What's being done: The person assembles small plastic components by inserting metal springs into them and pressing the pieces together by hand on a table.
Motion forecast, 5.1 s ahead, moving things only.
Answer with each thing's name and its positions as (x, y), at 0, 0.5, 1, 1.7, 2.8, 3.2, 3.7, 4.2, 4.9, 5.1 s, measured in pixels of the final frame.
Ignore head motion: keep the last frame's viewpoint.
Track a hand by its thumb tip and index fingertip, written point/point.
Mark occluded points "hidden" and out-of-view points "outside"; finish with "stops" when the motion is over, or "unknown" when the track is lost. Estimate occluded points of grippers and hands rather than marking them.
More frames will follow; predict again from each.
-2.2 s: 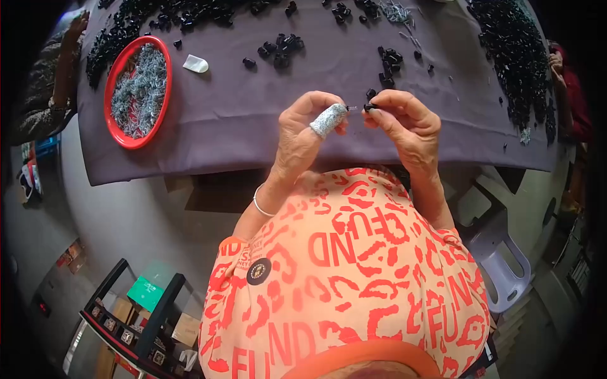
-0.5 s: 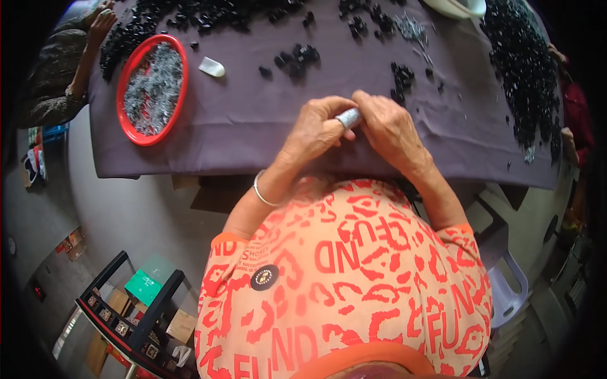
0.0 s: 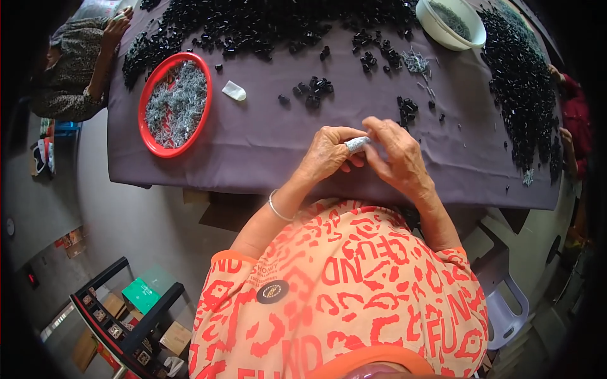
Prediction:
black plastic housing: hidden hidden hidden (358, 135) (373, 143) (388, 139) (389, 144) (389, 146) (385, 143) (382, 147)
black plastic plunger with spring: hidden hidden hidden (368, 153) (368, 153) (368, 153) (369, 143) (366, 138) (377, 147) (378, 149)
left hand: (363, 143)/(367, 144) (361, 146)/(359, 149) (342, 153)/(338, 128) (341, 141)/(345, 131) (346, 153)/(349, 146) (356, 157)/(349, 148) (356, 149)/(354, 139) (350, 143)/(348, 133) (359, 150)/(359, 138) (358, 152)/(361, 142)
right hand: (371, 149)/(364, 125) (344, 136)/(344, 118) (310, 149)/(311, 123) (370, 147)/(371, 134) (377, 143)/(371, 130) (391, 141)/(389, 128) (389, 147)/(388, 135) (389, 150)/(387, 139) stops

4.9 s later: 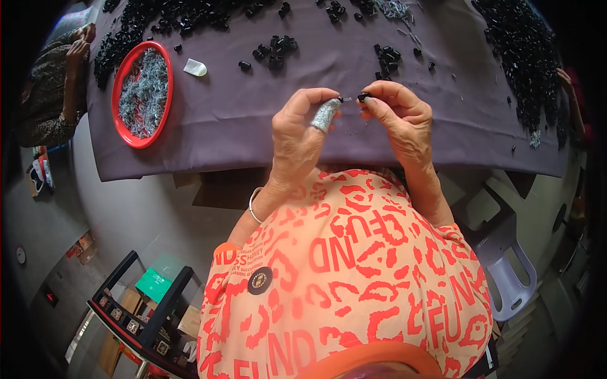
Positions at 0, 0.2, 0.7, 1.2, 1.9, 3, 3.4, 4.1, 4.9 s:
black plastic housing: (363, 97) (359, 101) (353, 103) (354, 103) (353, 108) (339, 99) hidden hidden hidden
left hand: (334, 107)/(333, 95) (334, 110)/(335, 98) (335, 115)/(337, 103) (339, 112)/(338, 100) (341, 116)/(341, 105) (326, 108)/(329, 84) (330, 96)/(330, 91) (330, 106)/(331, 98) (304, 92)/(310, 87)
right hand: (368, 102)/(363, 89) (364, 106)/(362, 91) (360, 109)/(356, 94) (361, 108)/(359, 96) (360, 115)/(357, 100) (347, 102)/(341, 91) (345, 100)/(340, 89) (322, 118)/(317, 83) (406, 51)/(407, 45)

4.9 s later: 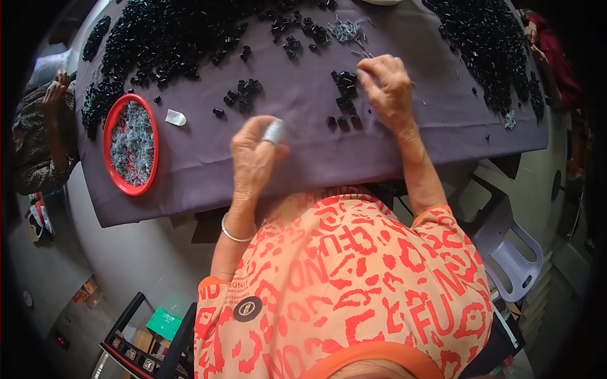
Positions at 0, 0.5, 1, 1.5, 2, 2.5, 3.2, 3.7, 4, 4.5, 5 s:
black plastic plunger: hidden hidden (326, 80) (324, 119) (303, 115) (303, 118) (310, 138) (309, 144) (311, 138) (309, 133) (307, 132)
small metal spring: hidden hidden hidden hidden (360, 54) (319, 110) (312, 139) (311, 145) (316, 139) (315, 132) (313, 131)
black plastic housing: hidden hidden hidden hidden hidden hidden hidden hidden hidden (349, 81) (329, 123)
left hand: (275, 129)/(280, 123) (279, 135)/(274, 124) (301, 129)/(298, 119) (317, 123)/(318, 119) (295, 119)/(299, 116) (293, 123)/(297, 118) (305, 145)/(304, 137) (304, 150)/(308, 143) (304, 141)/(308, 136) (303, 136)/(305, 132) (298, 136)/(302, 130)
right hand: (363, 70)/(362, 65) (359, 83)/(360, 80) (329, 83)/(333, 77) (329, 122)/(326, 113) (360, 56)/(363, 50) (331, 111)/(326, 105) (321, 139)/(318, 134) (320, 145)/(318, 142) (328, 135)/(325, 130) (359, 89)/(356, 80) (341, 124)/(335, 112)

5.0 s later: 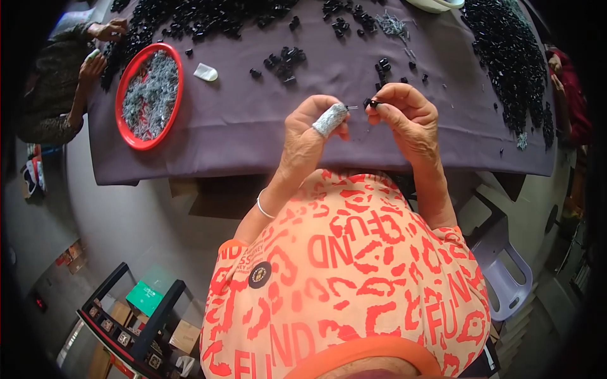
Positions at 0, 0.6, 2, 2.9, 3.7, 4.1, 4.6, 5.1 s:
black plastic plunger: (346, 108) (353, 120) hidden hidden hidden hidden hidden hidden
black plastic housing: (370, 103) (360, 122) (350, 113) hidden hidden hidden hidden hidden
black plastic plunger: hidden hidden hidden hidden hidden hidden (359, 36) (365, 67)
left hand: (337, 109)/(341, 105) (345, 122)/(346, 115) (343, 124)/(344, 114) (341, 109)/(346, 113) (343, 109)/(346, 110) (325, 117)/(322, 100) (341, 120)/(343, 118) (286, 96)/(273, 80)
right hand: (382, 106)/(378, 94) (369, 127)/(366, 114) (359, 118)/(359, 109) (353, 118)/(336, 94) (354, 116)/(341, 93) (297, 124)/(291, 92) (363, 49)/(364, 41) (369, 71)/(372, 66)

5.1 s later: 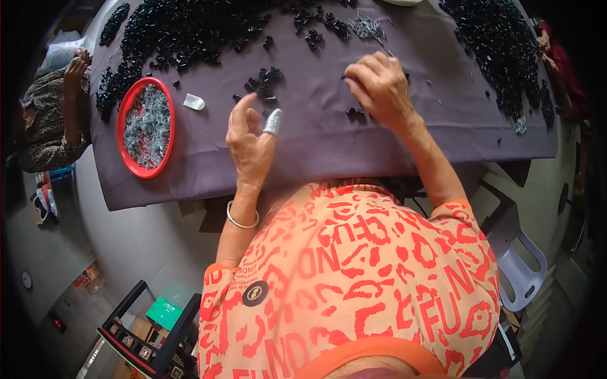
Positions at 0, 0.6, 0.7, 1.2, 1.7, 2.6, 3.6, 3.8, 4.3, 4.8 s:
black plastic plunger: (343, 77) (334, 97) (332, 100) (324, 117) (330, 126) (324, 127) (325, 119) (324, 120) (324, 127) (324, 129)
small metal spring: hidden hidden hidden (377, 61) (333, 125) (327, 126) (330, 118) (329, 118) (330, 126) (329, 127)
black plastic housing: hidden hidden hidden hidden hidden hidden (360, 103) (358, 107) (359, 115) (352, 116)
left hand: (271, 116)/(257, 102) (300, 122)/(305, 120) (304, 124)/(307, 119) (313, 123)/(320, 112) (324, 133)/(328, 121) (319, 131)/(326, 124) (316, 125)/(323, 115) (314, 126)/(321, 115) (316, 133)/(323, 122) (315, 135)/(321, 124)
right hand: (349, 80)/(350, 75) (373, 94)/(375, 90) (395, 66)/(397, 62) (380, 63)/(381, 59) (343, 128)/(339, 122) (331, 127)/(335, 125) (361, 110)/(356, 93) (364, 112)/(355, 97) (366, 116)/(354, 100) (357, 118)/(348, 104)

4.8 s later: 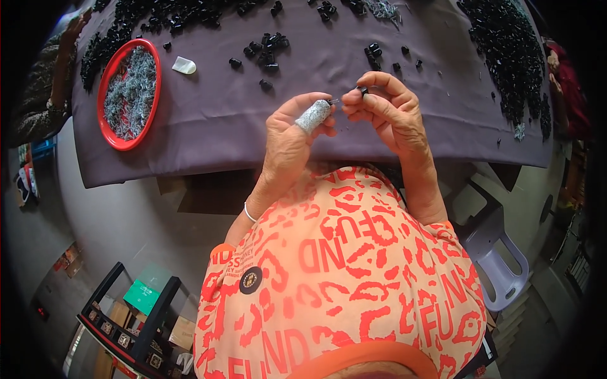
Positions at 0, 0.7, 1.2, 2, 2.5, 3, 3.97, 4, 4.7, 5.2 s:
black plastic housing: (362, 91) (357, 95) (353, 98) (342, 102) (337, 113) hidden hidden hidden hidden hidden
left hand: (320, 107)/(327, 96) (319, 104)/(326, 91) (329, 108)/(330, 93) (329, 114)/(332, 99) (326, 121)/(332, 107) (330, 117)/(335, 111) (324, 119)/(324, 111) (323, 118)/(321, 108) (310, 114)/(311, 104) (322, 123)/(325, 115)
right hand: (368, 95)/(360, 79) (360, 98)/(355, 86) (358, 102)/(357, 90) (346, 110)/(344, 98) (347, 115)/(343, 108) (341, 119)/(335, 100) (289, 131)/(283, 102) (287, 130)/(281, 101) (280, 134)/(277, 100) (286, 129)/(276, 97)

